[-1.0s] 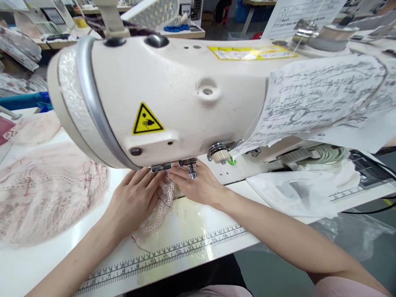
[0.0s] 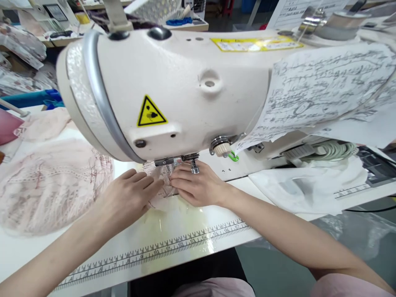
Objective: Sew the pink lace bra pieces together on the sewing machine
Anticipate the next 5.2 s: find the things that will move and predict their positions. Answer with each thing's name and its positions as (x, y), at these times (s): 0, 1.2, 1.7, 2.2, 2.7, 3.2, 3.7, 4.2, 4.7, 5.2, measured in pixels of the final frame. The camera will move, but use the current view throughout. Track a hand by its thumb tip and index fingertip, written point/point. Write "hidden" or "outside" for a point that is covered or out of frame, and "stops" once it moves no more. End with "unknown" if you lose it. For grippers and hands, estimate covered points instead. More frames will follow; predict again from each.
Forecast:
left hand: (150, 189)/(161, 185) (156, 187)/(170, 174) (150, 188)/(167, 173) (148, 187)/(163, 173) (149, 187)/(163, 170) (155, 189)/(163, 170) (159, 187)/(164, 169) (156, 186)/(168, 172) (149, 188)/(165, 172) (149, 188)/(163, 171)
right hand: (176, 184)/(173, 184) (175, 177)/(172, 184) (170, 182)/(167, 188) (163, 184)/(163, 188) (170, 180)/(168, 185) (178, 174)/(175, 181) (180, 170)/(174, 173) (181, 170)/(173, 170) (173, 176)/(168, 178) (168, 180)/(168, 184)

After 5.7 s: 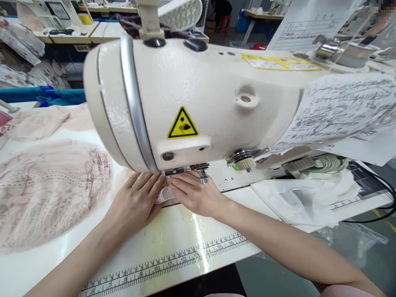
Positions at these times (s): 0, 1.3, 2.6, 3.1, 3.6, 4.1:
pink lace bra piece: (160, 188) (159, 184) (152, 183) (147, 182) (152, 188) (152, 191)
left hand: (160, 196)/(165, 178) (163, 191)/(165, 180) (153, 195)/(154, 204) (157, 198)/(152, 207) (160, 204)/(168, 179) (152, 201)/(170, 178)
right hand: (179, 184)/(173, 187) (188, 178)/(174, 174) (164, 202)/(164, 200) (158, 209)/(161, 208) (164, 208)/(162, 210) (161, 210)/(161, 212)

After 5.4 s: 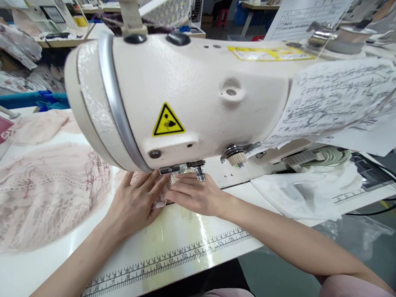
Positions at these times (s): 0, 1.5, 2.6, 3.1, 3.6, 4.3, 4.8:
pink lace bra piece: (153, 186) (151, 181) (146, 176) (146, 177) (143, 175) stops
left hand: (162, 197)/(168, 175) (156, 190)/(162, 185) (156, 190)/(167, 176) (158, 189)/(167, 175) (158, 190)/(167, 177) (159, 188)/(164, 174) (159, 187)/(163, 171)
right hand: (175, 187)/(170, 194) (170, 189)/(166, 192) (180, 176)/(172, 177) (182, 173)/(170, 170) (173, 174)/(170, 173) (169, 186)/(165, 176) (170, 185)/(164, 172)

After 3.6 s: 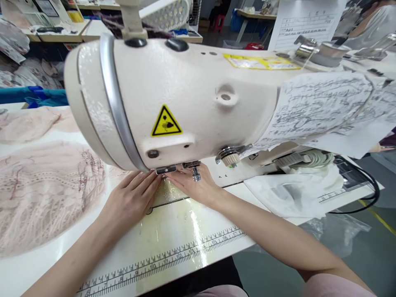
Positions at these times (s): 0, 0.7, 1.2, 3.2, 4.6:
pink lace bra piece: (139, 175) (138, 174) (137, 173) (128, 162) (128, 162)
pink lace bra piece: (42, 195) (42, 195) (42, 195) (6, 207) hidden
left hand: (154, 190)/(163, 177) (155, 188)/(160, 175) (155, 187)/(160, 172) (42, 208)/(53, 208) unknown
right hand: (169, 175)/(166, 174) (165, 186)/(161, 176) (166, 186)/(161, 173) (169, 169)/(173, 174) (179, 165)/(174, 166)

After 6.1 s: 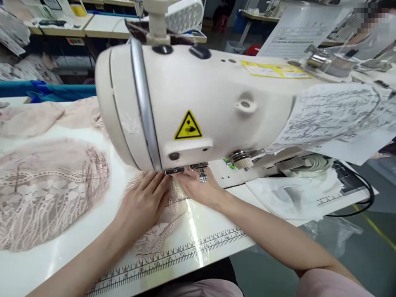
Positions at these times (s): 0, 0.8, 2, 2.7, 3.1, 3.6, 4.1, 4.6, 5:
pink lace bra piece: (156, 210) (159, 213) (155, 205) (157, 196) (155, 192) (159, 191) (161, 191) (163, 189) (163, 188)
left hand: (169, 191)/(170, 176) (170, 190)/(172, 174) (160, 257)/(167, 248) (166, 236)/(162, 219) (168, 209)/(170, 207) (168, 201)/(170, 184) (168, 199)/(169, 181) (167, 197)/(172, 176) (167, 196)/(172, 176)

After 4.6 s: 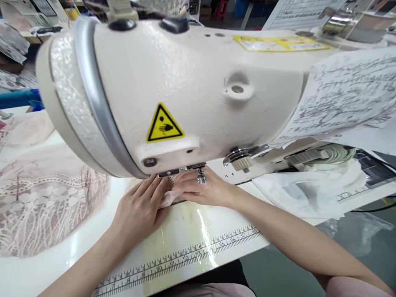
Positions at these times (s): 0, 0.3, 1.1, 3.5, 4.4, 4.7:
pink lace bra piece: (161, 192) (162, 191) (155, 189) (151, 186) stops
left hand: (167, 200)/(170, 178) (166, 199)/(170, 178) (161, 201)/(165, 190) (155, 197)/(171, 183) (157, 196)/(165, 181) (156, 197)/(164, 179)
right hand: (177, 192)/(170, 192) (177, 187)/(173, 188) (175, 191)/(170, 193) (183, 177)/(167, 178) (171, 188)/(164, 191) (172, 187)/(165, 191)

